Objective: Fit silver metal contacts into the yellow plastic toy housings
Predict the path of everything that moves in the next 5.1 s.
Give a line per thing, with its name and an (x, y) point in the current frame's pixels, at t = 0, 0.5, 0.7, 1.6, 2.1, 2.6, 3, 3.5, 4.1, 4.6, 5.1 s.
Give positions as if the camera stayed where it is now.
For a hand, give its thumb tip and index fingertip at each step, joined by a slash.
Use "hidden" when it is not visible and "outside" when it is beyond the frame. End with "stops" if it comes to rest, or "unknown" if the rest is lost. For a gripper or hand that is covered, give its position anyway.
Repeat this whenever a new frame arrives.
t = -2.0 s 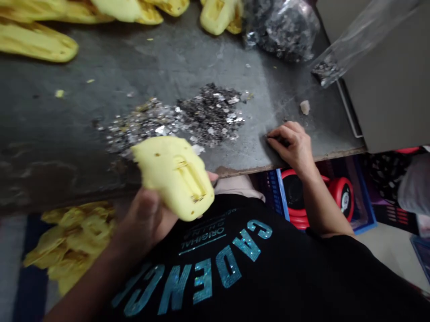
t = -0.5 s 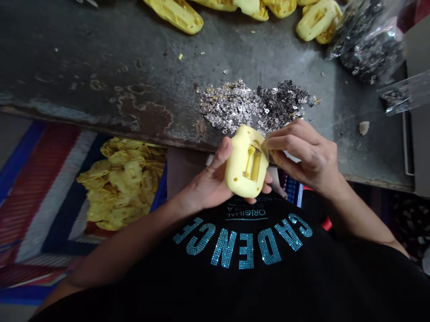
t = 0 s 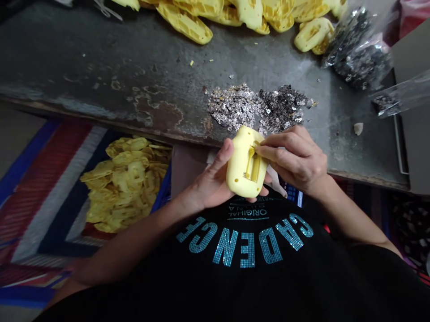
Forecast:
yellow plastic toy housing: (247, 162) (250, 169) (251, 165) (215, 132) (229, 138) (234, 140) (238, 141) (238, 145) (253, 156) stops
small silver metal contact: (255, 148) (260, 163) hidden hidden hidden hidden hidden hidden hidden hidden hidden
small silver metal contact: hidden hidden hidden hidden hidden (267, 146) (268, 145) (269, 143) (271, 139) (262, 144) (258, 145)
left hand: (238, 140)/(268, 153) (255, 164)/(254, 140) (251, 176)/(254, 154) (198, 133)/(223, 129) (218, 143)/(234, 136) (224, 147)/(240, 137) (235, 150)/(241, 138) (236, 153)/(242, 139) (244, 153)/(257, 146) (237, 152)/(256, 147) (246, 155)/(259, 146)
right hand: (265, 161)/(255, 150) (258, 163)/(252, 137) (258, 162)/(258, 138) (269, 134)/(267, 135) (266, 130)/(267, 135) (279, 151)/(279, 155) (274, 144)/(270, 147) (277, 159)/(277, 161) (277, 152)/(281, 152) (264, 146)/(266, 149) (260, 146)/(264, 152)

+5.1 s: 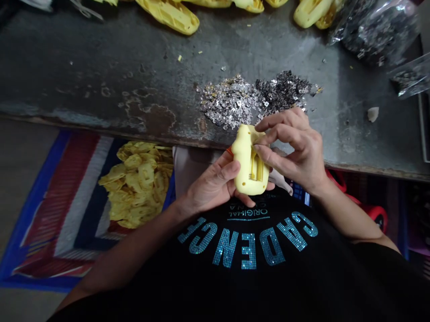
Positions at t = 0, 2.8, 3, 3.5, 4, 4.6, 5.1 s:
yellow plastic toy housing: (251, 160) hidden hidden hidden (156, 175) stops
yellow plastic toy housing: (169, 14) hidden (243, 147) (244, 151) (250, 153) (248, 160) (250, 162)
silver metal spring contact: hidden hidden (299, 122) (291, 132) (277, 127) (262, 130) (271, 136)
right hand: (256, 147)/(262, 152) (305, 137)/(301, 132) (303, 126)/(298, 126) (297, 131)/(293, 131) (283, 131)/(281, 133) (270, 137)/(264, 137) (275, 145)/(270, 141)

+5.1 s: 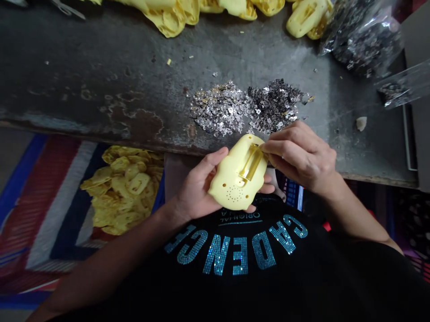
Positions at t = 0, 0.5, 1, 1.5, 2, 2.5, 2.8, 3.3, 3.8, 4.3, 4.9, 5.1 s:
yellow plastic toy housing: (239, 174) (239, 175) (241, 174) (241, 174) (244, 177) (248, 176) (250, 177) (250, 176) (251, 176) (252, 177) (250, 177) (248, 176)
silver metal spring contact: (260, 148) (261, 148) (260, 149) (264, 150) (265, 154) (267, 152) (268, 153) (268, 152) (268, 150) (268, 151) (261, 150) (261, 150)
left hand: (226, 147)/(263, 156) (227, 149)/(264, 158) (229, 148)/(265, 158) (231, 154)/(265, 159) (231, 154)/(263, 158) (234, 154)/(266, 158) (235, 155)/(268, 159) (236, 156)/(267, 158) (238, 157)/(268, 156) (239, 158)/(268, 156) (236, 157)/(266, 158) (236, 157)/(267, 159)
right hand: (265, 156)/(259, 152) (268, 156)/(261, 152) (268, 161)/(259, 152) (271, 161)/(264, 152) (273, 154)/(271, 159) (274, 153)/(275, 160) (275, 153)/(277, 161) (275, 152)/(277, 160) (275, 152)/(279, 159) (275, 153)/(278, 158) (271, 154)/(257, 152) (275, 153)/(262, 150)

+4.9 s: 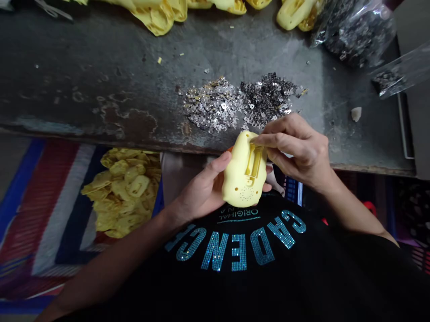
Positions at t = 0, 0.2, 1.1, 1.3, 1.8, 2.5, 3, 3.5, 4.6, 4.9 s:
yellow plastic toy housing: (245, 170) (243, 170) (235, 169) (235, 173) (237, 177) (239, 181) (236, 175) (228, 169) (216, 153) (222, 156)
left hand: (229, 151)/(260, 151) (228, 150)/(261, 152) (215, 154)/(254, 149) (215, 158)/(253, 148) (217, 157)/(255, 155) (222, 163)/(257, 161) (217, 166)/(242, 149) (211, 160)/(234, 149) (193, 138)/(234, 136) (199, 139)/(240, 143)
right hand: (264, 146)/(250, 145) (268, 146)/(254, 143) (256, 147)/(249, 134) (243, 153)/(243, 136) (250, 160)/(243, 139) (252, 164)/(246, 147) (245, 160)/(251, 150) (239, 145)/(244, 146) (242, 127)/(236, 129) (238, 134)/(228, 135)

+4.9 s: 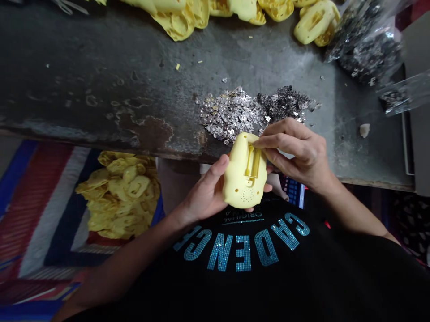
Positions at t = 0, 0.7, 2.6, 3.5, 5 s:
yellow plastic toy housing: (245, 171) (249, 176) hidden (225, 160) (233, 166)
left hand: (225, 156)/(260, 157) (237, 167)/(255, 154) unknown
right hand: (262, 151)/(251, 151) (259, 159)/(256, 145) (270, 144)/(262, 143) (267, 144)/(264, 147) (278, 148)/(277, 151)

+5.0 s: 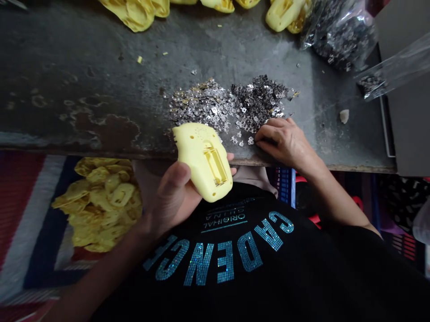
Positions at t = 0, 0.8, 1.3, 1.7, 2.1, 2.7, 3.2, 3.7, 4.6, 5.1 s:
yellow plastic toy housing: (204, 161) (209, 164) (219, 174) (217, 172) (217, 173) (219, 174) (217, 175) (222, 171) (245, 154) (223, 152)
small silver metal contact: hidden (270, 165) (234, 155) (221, 154) (217, 154) (216, 157) (221, 153) hidden hidden hidden
left hand: (188, 158)/(214, 138) (178, 152)/(227, 147) (195, 162)/(231, 149) (193, 155)/(229, 146) (194, 155)/(231, 150) (198, 156)/(230, 149) (195, 154)/(236, 155) (210, 170)/(218, 152) (233, 154)/(236, 146) (211, 144)/(232, 134)
right hand: (259, 141)/(258, 144) (274, 166)/(270, 165) (236, 161)/(239, 157) (230, 156)/(226, 159) (225, 157)/(222, 161) (220, 157)/(221, 162) (232, 169)/(220, 160) (222, 168)/(215, 141) (258, 149)/(258, 114) (291, 118)/(290, 119)

